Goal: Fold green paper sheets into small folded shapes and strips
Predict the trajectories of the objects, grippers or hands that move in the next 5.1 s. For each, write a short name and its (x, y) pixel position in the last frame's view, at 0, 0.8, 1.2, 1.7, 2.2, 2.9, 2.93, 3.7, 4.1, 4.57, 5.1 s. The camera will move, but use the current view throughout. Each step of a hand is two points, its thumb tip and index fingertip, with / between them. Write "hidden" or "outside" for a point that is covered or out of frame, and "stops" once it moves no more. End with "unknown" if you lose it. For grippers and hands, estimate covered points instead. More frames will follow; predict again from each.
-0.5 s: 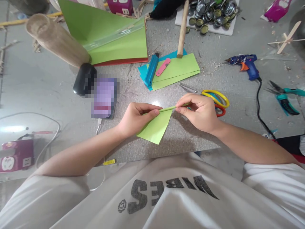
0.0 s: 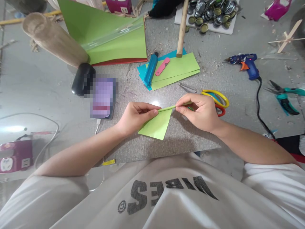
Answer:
light green paper sheet: (158, 122) (162, 117) (163, 115) (164, 104) (173, 111) (164, 126) (164, 126) (166, 119) (169, 119) (164, 129) (160, 137)
left hand: (162, 114)/(162, 112) (163, 115)/(161, 112) (162, 114)/(160, 111) (160, 112)/(155, 106) (158, 122)/(159, 123) (142, 139)/(136, 141) (141, 139)/(136, 140) (147, 120)/(162, 113) (164, 127)/(158, 128) (164, 134)/(153, 132) (157, 137)/(155, 138)
right hand: (172, 108)/(174, 110) (175, 104)/(176, 108) (172, 104)/(177, 105) (176, 101)/(182, 99) (174, 109)/(182, 91) (178, 105)/(179, 90) (178, 106)/(174, 95) (174, 116)/(170, 116) (171, 112)/(184, 117) (170, 121)/(166, 123) (168, 129)/(169, 126)

